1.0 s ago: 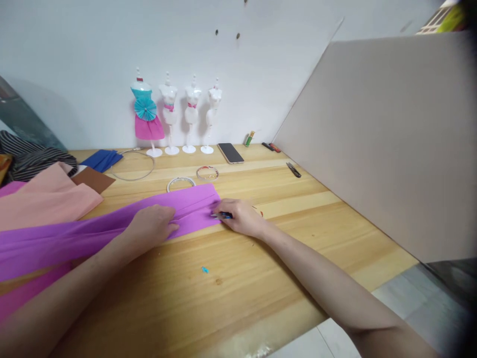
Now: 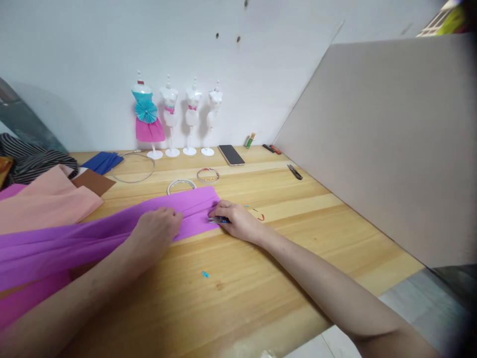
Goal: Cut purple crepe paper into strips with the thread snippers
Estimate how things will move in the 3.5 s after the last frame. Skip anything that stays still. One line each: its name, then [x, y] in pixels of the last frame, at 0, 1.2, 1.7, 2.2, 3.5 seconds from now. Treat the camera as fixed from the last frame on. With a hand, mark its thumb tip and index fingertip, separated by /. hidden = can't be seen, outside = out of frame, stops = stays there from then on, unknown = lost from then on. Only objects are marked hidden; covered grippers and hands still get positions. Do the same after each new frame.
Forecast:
purple crepe paper sheet: [113, 229] [110, 227] [124, 224] [126, 219] [107, 230]
dark thread snippers: [221, 220] [219, 222] [219, 224] [218, 224] [218, 239]
left hand: [173, 224]/[173, 228] [154, 203]/[160, 205] unknown
right hand: [216, 220]/[207, 220] [217, 222]/[207, 221] [213, 228]/[207, 221] [215, 228]/[206, 220] [217, 248]/[206, 242]

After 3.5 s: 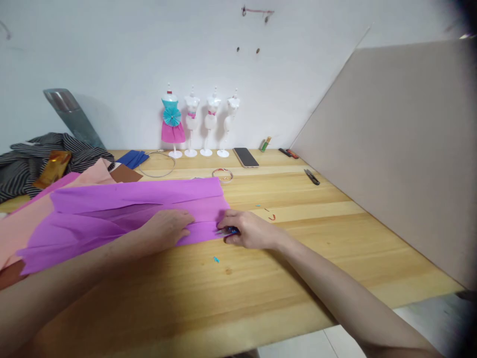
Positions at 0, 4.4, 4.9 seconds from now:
purple crepe paper sheet: [138, 212] [124, 207] [127, 232]
dark thread snippers: [229, 231] [228, 211] [234, 233]
left hand: [187, 230]/[190, 229] [168, 227]/[173, 222] [156, 284]/[159, 277]
right hand: [228, 239]/[218, 232] [220, 218]/[219, 222] [227, 253]/[237, 249]

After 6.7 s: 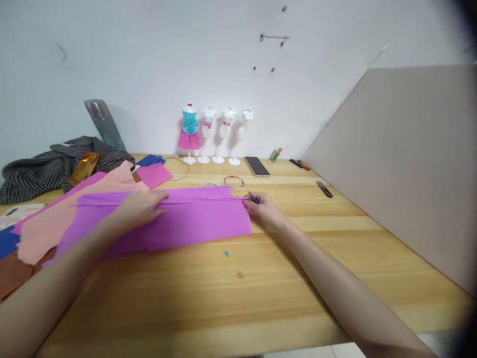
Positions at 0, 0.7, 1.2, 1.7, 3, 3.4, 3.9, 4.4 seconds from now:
purple crepe paper sheet: [157, 225] [160, 221] [162, 221] [164, 222] [169, 220] [165, 224] [165, 222] [161, 218]
dark thread snippers: [253, 199] [255, 196] [257, 196] [260, 199] [250, 180] [238, 197] [239, 195] [241, 188]
right hand: [241, 202]/[247, 206] [242, 201]/[248, 201] [243, 202]/[248, 201] [250, 196]/[246, 201] [236, 188]/[237, 188] [234, 207]/[237, 209] [231, 201]/[240, 203] [227, 191]/[234, 195]

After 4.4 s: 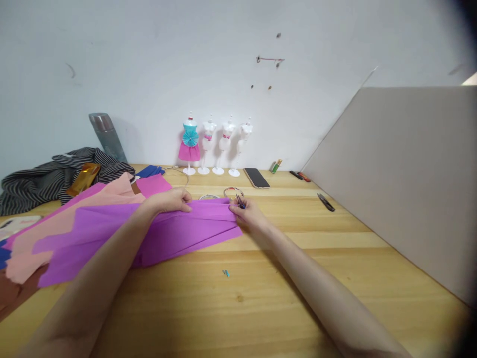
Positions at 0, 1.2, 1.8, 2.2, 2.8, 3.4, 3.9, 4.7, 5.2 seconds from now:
purple crepe paper sheet: [158, 233] [156, 205] [155, 216] [162, 225] [162, 233] [159, 234] [159, 235] [160, 234] [157, 230]
dark thread snippers: [241, 202] [224, 216] [259, 190] [261, 188] [257, 192] [253, 193] [253, 193] [255, 192] [263, 194]
left hand: [190, 212]/[181, 207] [170, 172]/[169, 173] [187, 189]/[177, 193] [188, 203]/[176, 206] [200, 207]/[190, 213] [203, 205]/[192, 213] [200, 207]/[192, 213] [198, 210]/[193, 213] [188, 212]/[177, 209]
right hand: [227, 205]/[234, 209] [219, 217]/[213, 207] [244, 187]/[238, 183] [241, 193]/[245, 195] [239, 196]/[242, 200] [235, 201]/[241, 202] [237, 198]/[241, 201] [239, 196]/[244, 201] [246, 189]/[253, 194]

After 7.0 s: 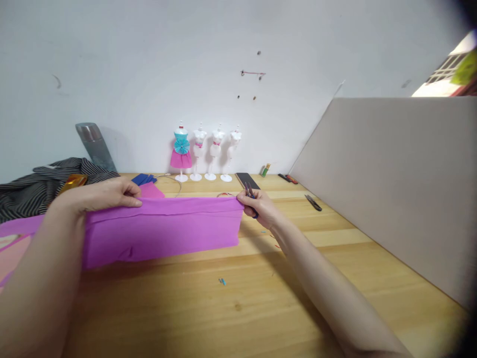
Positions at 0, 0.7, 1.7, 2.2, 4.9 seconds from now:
left hand: [140, 203]/[124, 204] [139, 203]/[126, 205] [138, 197]/[123, 202] [139, 196]/[124, 203] [158, 197]/[139, 197]

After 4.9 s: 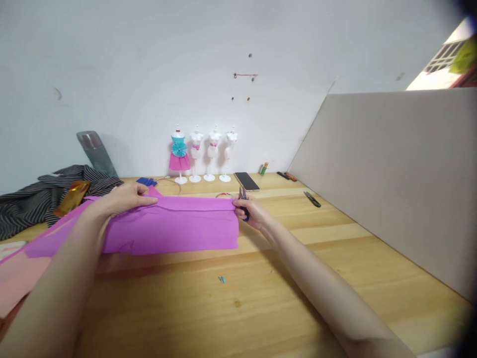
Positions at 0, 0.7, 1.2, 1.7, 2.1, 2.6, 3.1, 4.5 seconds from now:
purple crepe paper sheet: [142, 227] [140, 229] [137, 236] [131, 244] [133, 245] [133, 247] [131, 246] [126, 246]
dark thread snippers: [243, 201] [242, 202] [242, 201] [241, 201] [241, 202] [238, 205] [238, 206] [236, 220]
left hand: [157, 200]/[139, 201] [152, 208]/[149, 202] [143, 216]/[138, 209] [220, 211]/[220, 208] [218, 213]/[213, 222] [216, 215]/[213, 222] [210, 217]/[206, 223] [205, 211]/[207, 214]
right hand: [232, 204]/[236, 202] [230, 205]/[236, 204] [231, 205]/[235, 204] [226, 212]/[227, 212] [224, 211]/[228, 213] [221, 219]/[226, 216] [222, 213]/[229, 218] [217, 220]/[222, 226]

